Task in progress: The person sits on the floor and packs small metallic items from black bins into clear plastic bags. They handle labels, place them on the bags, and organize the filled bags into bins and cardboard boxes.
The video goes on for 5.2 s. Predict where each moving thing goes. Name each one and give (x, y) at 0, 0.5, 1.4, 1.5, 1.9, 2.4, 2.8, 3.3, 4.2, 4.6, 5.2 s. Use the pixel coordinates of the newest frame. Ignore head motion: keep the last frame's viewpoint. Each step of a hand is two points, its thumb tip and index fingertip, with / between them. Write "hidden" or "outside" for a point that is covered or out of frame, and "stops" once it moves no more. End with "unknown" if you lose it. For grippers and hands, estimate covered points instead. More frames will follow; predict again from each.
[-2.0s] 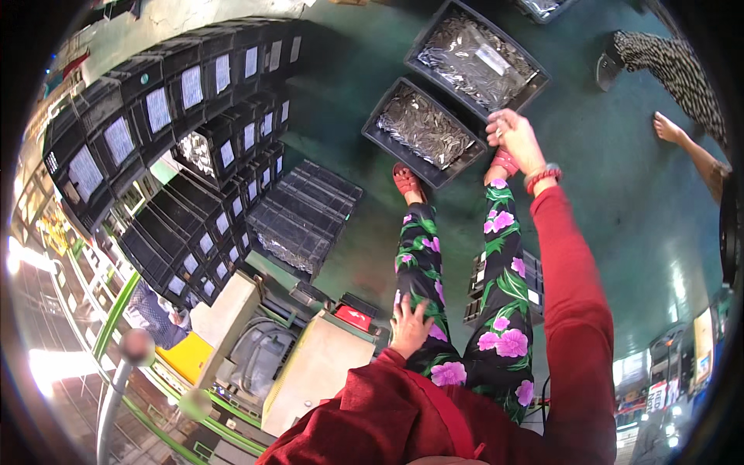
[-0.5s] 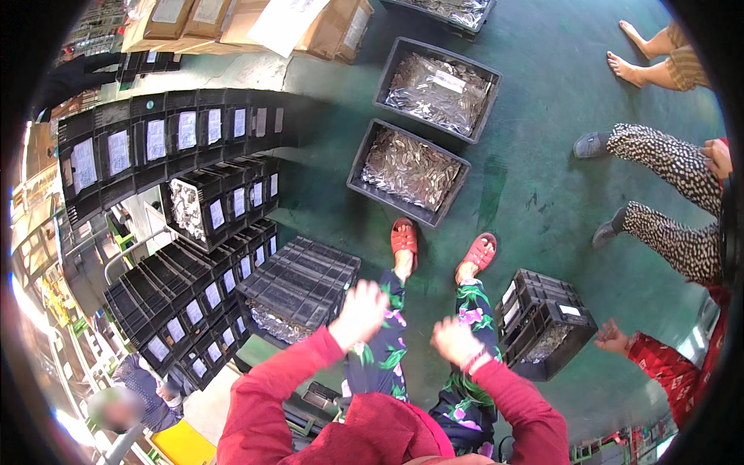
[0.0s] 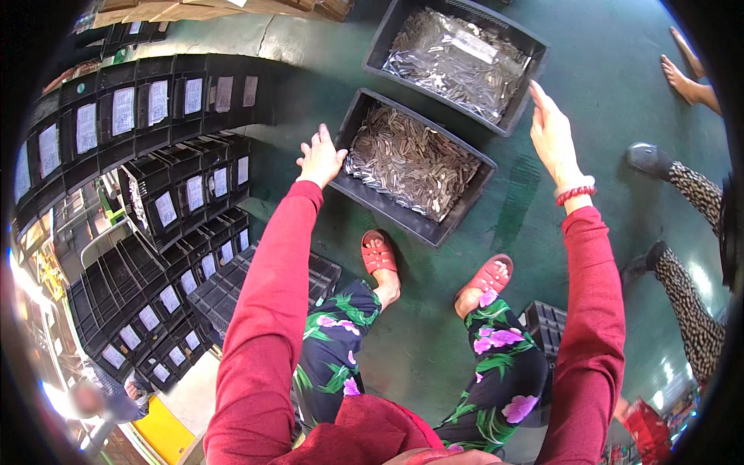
black bin of metal parts: (412, 165) (407, 164) (414, 186) (421, 182) (402, 173) (379, 153) (368, 153) (384, 155) (370, 174) (309, 179) (306, 179)
black bin of metal parts: (569, 207) (569, 207) (569, 207) (569, 207) (569, 207) (569, 207) (561, 198) (565, 193) (548, 212) stops
left hand: (345, 152)/(322, 125) (350, 132)/(341, 115) (330, 139)/(329, 135) (333, 151)/(333, 147) (312, 171)/(313, 171) (308, 174)/(307, 175) (303, 174)/(302, 173) (313, 180)/(312, 180) (338, 218)/(339, 218) (317, 233)/(307, 218) (291, 216)/(320, 200)
right hand: (535, 107)/(537, 83) (487, 46)/(486, 31) (450, 207)/(471, 187) (452, 202)/(478, 183) (433, 150)/(452, 120) (462, 222)/(462, 206) (546, 238)/(561, 234) (577, 253)/(588, 233) (442, 162)/(450, 148) (372, 107)/(362, 100) (351, 126)/(347, 129)

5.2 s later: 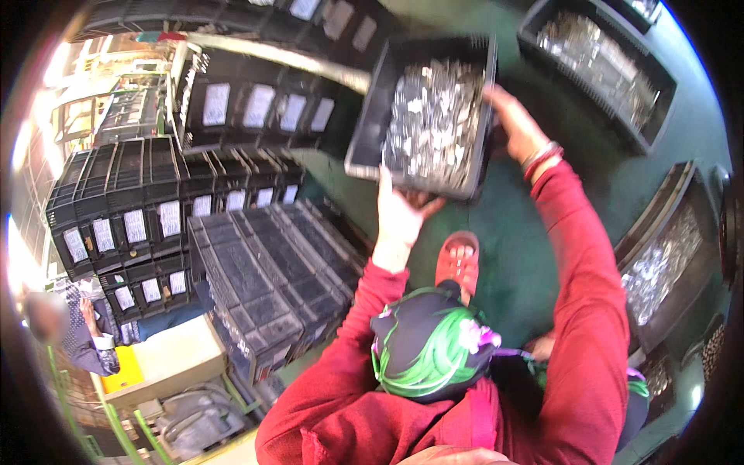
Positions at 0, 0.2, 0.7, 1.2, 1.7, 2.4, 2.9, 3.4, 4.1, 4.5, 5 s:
black bin of metal parts: (424, 119) (417, 137) (428, 150) (448, 148) (445, 146) (446, 141) (447, 142) (454, 149) stops
white paper label: hidden hidden hidden hidden (494, 192) (489, 196) (506, 187) (562, 193) (462, 147) (450, 146) (449, 147)
left hand: (375, 170)/(417, 168) (399, 203)/(398, 203) (367, 120)/(370, 115) (492, 221)/(494, 185) (476, 214)/(476, 181) (479, 216)/(478, 180) (481, 211)/(477, 177) (506, 217)/(511, 175) (450, 153)/(449, 148) (439, 152)/(437, 148) (436, 152)/(434, 149)
right hand: (494, 85)/(479, 96) (449, 154)/(469, 144) (568, 188)/(555, 177) (508, 195)/(513, 179) (501, 180)/(510, 170) (505, 182)/(508, 182) (503, 191)/(503, 185) (573, 193)/(581, 181) (485, 151)/(490, 143) (473, 150)/(481, 140) (473, 150)/(481, 141)

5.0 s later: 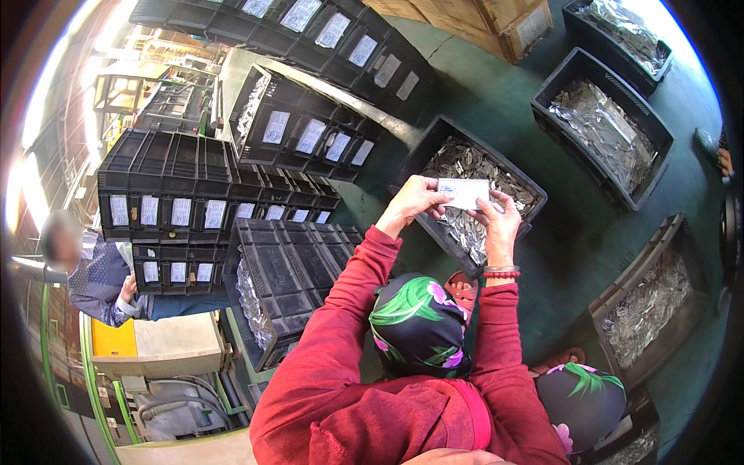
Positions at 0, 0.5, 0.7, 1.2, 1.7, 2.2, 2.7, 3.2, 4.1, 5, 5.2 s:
black bin of metal parts: (467, 195) (467, 195) (467, 195) (467, 195) (467, 195) (467, 195) (467, 195) (467, 195) (467, 195) (487, 200) (492, 203)
white paper label: (463, 194) (463, 195) (463, 196) (464, 198) (464, 197) (467, 197) (469, 199) (470, 199) (471, 200) (573, 247) (566, 268)
left hand: (452, 197)/(451, 194) (451, 196)/(451, 194) (452, 197)/(451, 193) (453, 199)/(451, 197) (452, 200)/(451, 198) (456, 198)/(455, 197) (458, 199)/(456, 199) (459, 200)/(458, 199) (460, 202)/(461, 198) (423, 160)/(427, 151) (428, 159)/(418, 150)
right hand: (482, 199)/(490, 192) (482, 202)/(491, 191) (482, 203)/(491, 192) (482, 204)/(493, 194) (482, 205)/(492, 195) (485, 204)/(495, 195) (486, 205)/(497, 196) (487, 207)/(498, 198) (488, 207)/(500, 199) (584, 228)/(582, 217) (572, 249)/(569, 243)

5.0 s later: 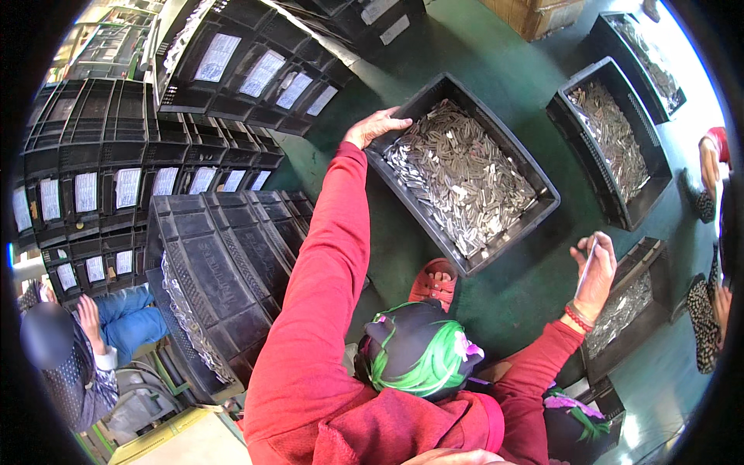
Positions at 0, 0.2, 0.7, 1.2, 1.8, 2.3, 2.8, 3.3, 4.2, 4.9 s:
black bin of metal parts: (462, 174) (467, 178) (460, 173) (465, 227) stops
black bin of metal parts: (609, 142) (609, 142) (609, 142) (603, 140) (619, 171) (505, 107) (442, 170) (471, 171) stops
white paper label: (587, 265) (560, 273) (643, 255) (626, 236) (663, 266) (624, 346) (508, 259) (544, 260) (604, 262) (478, 273)
clear plastic bag of metal parts: (637, 161) (637, 161) (637, 161) (637, 161) (637, 161) (637, 161) (637, 161) (637, 161) (635, 200) (468, 196)
left hand: (409, 122)/(409, 110) (413, 122)/(400, 108) (416, 204)/(405, 184) (544, 102)/(536, 85) (563, 105)/(555, 108) (417, 20)/(414, 20) (359, 92)/(358, 95) (365, 69)/(368, 55) (638, 214)/(653, 165) (438, 202)/(461, 137)
right hand: (597, 247)/(595, 233) (565, 253)/(563, 246) (659, 229)/(661, 226) (649, 210)/(645, 208) (688, 226)/(679, 227) (662, 286)/(643, 271) (487, 257)/(503, 235) (594, 246)/(586, 237) (638, 222)/(632, 219) (481, 222)/(496, 204)

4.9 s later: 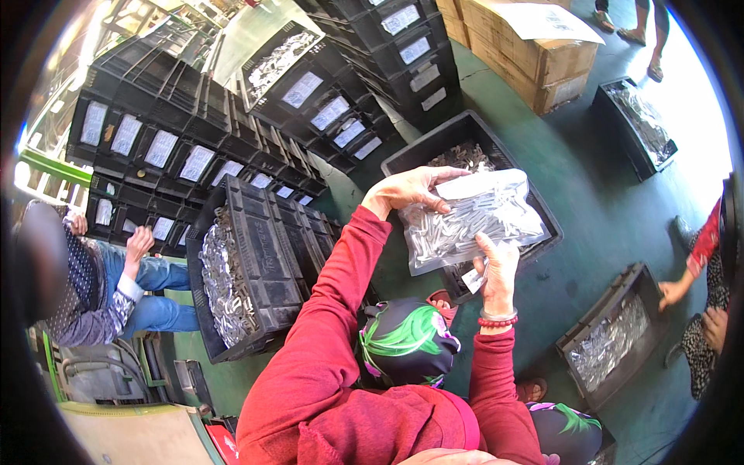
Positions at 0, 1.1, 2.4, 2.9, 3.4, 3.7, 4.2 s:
black bin of metal parts: (614, 337) (614, 337) (616, 315) (644, 180) (509, 131) (457, 150) (434, 163)
white paper label: (474, 278) (602, 371) hidden hidden hidden (510, 290) (508, 274)
clear plastic bag of metal parts: (471, 220) (487, 205) (513, 334) stops
white paper label: hidden hidden hidden hidden hidden (569, 167) (537, 161)
left hand: (448, 217)/(469, 177) (463, 208)/(475, 191) (596, 241)/(598, 243) (670, 79)/(658, 118) (375, 112)/(389, 111) (335, 141)/(356, 144) (319, 176)/(336, 175)
right hand: (478, 236)/(491, 226) (630, 335)/(624, 342) (618, 386)/(628, 372) (719, 239)/(708, 232) (628, 141)/(614, 120) (525, 207)/(536, 181) (513, 196)/(512, 177)

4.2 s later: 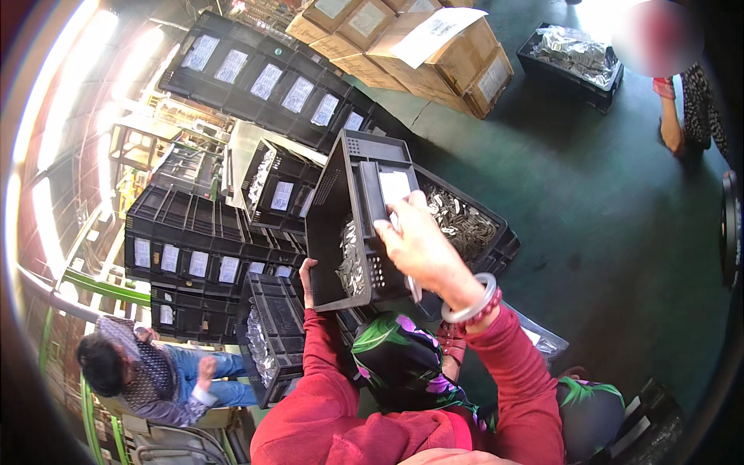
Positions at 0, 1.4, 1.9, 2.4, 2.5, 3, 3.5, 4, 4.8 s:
black bin of metal parts: (363, 221) (419, 224) (400, 238) (404, 228) (411, 227) (407, 232) (410, 235) (411, 233) (414, 226)
white paper label: (412, 282) (497, 183) (491, 189) hidden hidden hidden hidden hidden (504, 184)
white paper label: (395, 188) (484, 159) (484, 159) (469, 175) (470, 176) (463, 180) (470, 176) (472, 167) (494, 170)
left hand: (311, 257)/(326, 252) (337, 286)/(342, 289) (333, 283)/(336, 287) (333, 280)/(336, 283) (340, 278)/(344, 281) (332, 281)/(335, 286) (334, 283)/(338, 287) (335, 281)/(338, 285) (339, 275)/(341, 280)
right hand: (376, 226)/(384, 210) (481, 190)/(474, 185) (485, 202)/(477, 191) (462, 173)/(450, 169) (461, 176)/(452, 171) (447, 176)/(446, 175) (451, 170)/(449, 169) (459, 168)/(453, 159) (494, 157)/(491, 157)

